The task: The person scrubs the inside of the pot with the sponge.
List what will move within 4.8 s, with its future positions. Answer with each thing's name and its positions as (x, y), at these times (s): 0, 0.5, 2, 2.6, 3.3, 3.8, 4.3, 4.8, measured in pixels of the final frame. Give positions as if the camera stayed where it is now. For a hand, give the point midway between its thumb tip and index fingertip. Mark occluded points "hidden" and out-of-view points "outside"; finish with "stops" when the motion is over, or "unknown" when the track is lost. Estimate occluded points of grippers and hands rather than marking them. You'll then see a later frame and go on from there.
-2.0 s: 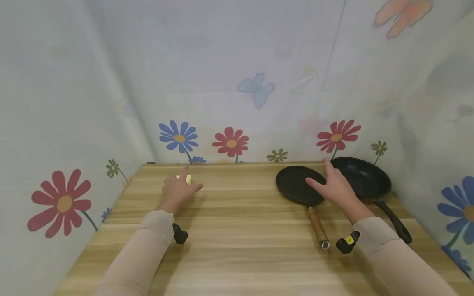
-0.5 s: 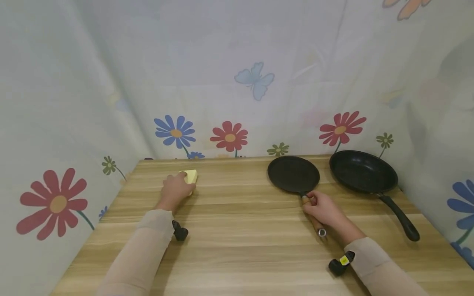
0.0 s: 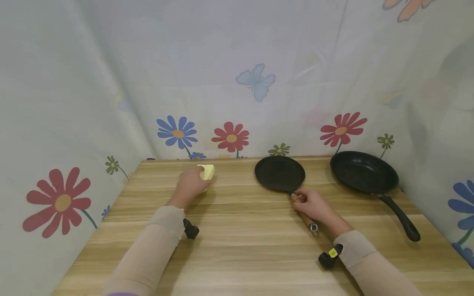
yellow sponge: (206, 173) (224, 170) (265, 176) (265, 179) (259, 186) (254, 187) (247, 187) (246, 187)
small flat black pan with wooden handle: (281, 176) (263, 177) (252, 180) stops
left hand: (202, 174) (219, 172) (261, 177) (261, 181) (253, 188) (247, 188) (238, 187) (240, 187)
right hand: (289, 197) (276, 195) (267, 198) stops

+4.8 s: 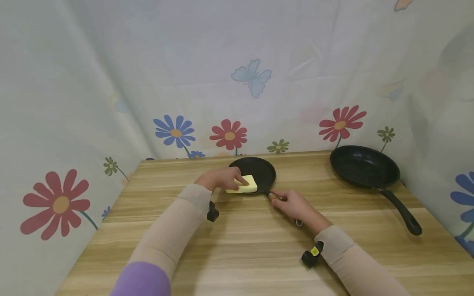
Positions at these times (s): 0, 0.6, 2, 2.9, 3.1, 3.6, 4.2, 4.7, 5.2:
yellow sponge: (245, 185) (257, 183) (264, 173) (261, 168) (258, 168) (250, 167) (248, 172) (250, 177) (260, 181)
left hand: (239, 185) (252, 184) (259, 175) (254, 170) (252, 169) (244, 167) (241, 174) (244, 179) (253, 183)

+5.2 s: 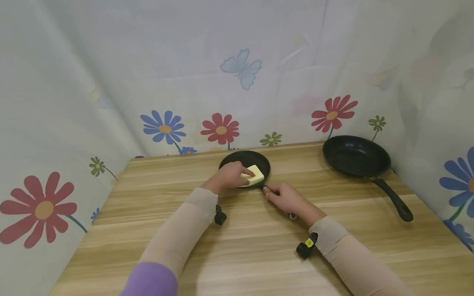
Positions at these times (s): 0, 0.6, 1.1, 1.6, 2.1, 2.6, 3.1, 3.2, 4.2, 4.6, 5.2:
yellow sponge: (253, 176) (258, 173) (260, 168) (260, 164) (255, 161) (245, 160) (243, 168) (243, 169) (254, 176) (257, 174) (265, 168)
left hand: (247, 178) (252, 175) (254, 170) (253, 167) (249, 163) (239, 162) (236, 170) (236, 171) (249, 177) (252, 174) (259, 166)

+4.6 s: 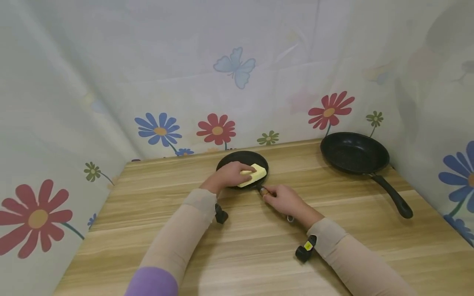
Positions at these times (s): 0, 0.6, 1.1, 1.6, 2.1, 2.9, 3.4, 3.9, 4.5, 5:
yellow sponge: (255, 174) (262, 168) (264, 173) (261, 178) (255, 182) (245, 184) (238, 185) (225, 167) (253, 161) (256, 163)
left hand: (249, 174) (256, 166) (258, 173) (255, 177) (249, 181) (239, 181) (231, 182) (218, 168) (247, 166) (251, 167)

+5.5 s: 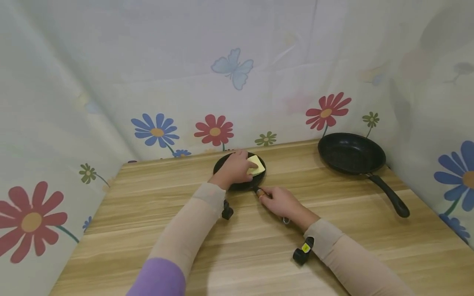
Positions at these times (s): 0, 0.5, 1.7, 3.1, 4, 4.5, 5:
yellow sponge: (255, 166) (252, 172) (247, 165) (253, 165) (245, 178) (239, 179) (237, 178)
left hand: (250, 171) (246, 177) (241, 169) (249, 170) (237, 182) (232, 183) (230, 183)

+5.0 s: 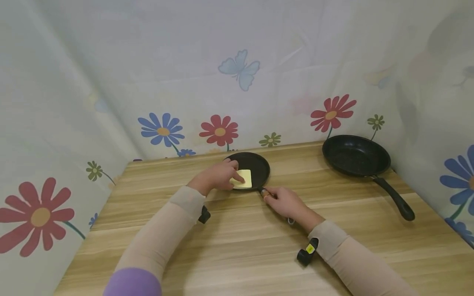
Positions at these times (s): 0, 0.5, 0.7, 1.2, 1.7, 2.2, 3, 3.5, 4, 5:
yellow sponge: (241, 178) (248, 171) (252, 174) (248, 178) (239, 179) (247, 165) (259, 167) (259, 170) (251, 171) (242, 169)
left hand: (234, 183) (241, 176) (244, 178) (240, 182) (231, 183) (240, 171) (253, 172) (252, 175) (245, 176) (236, 175)

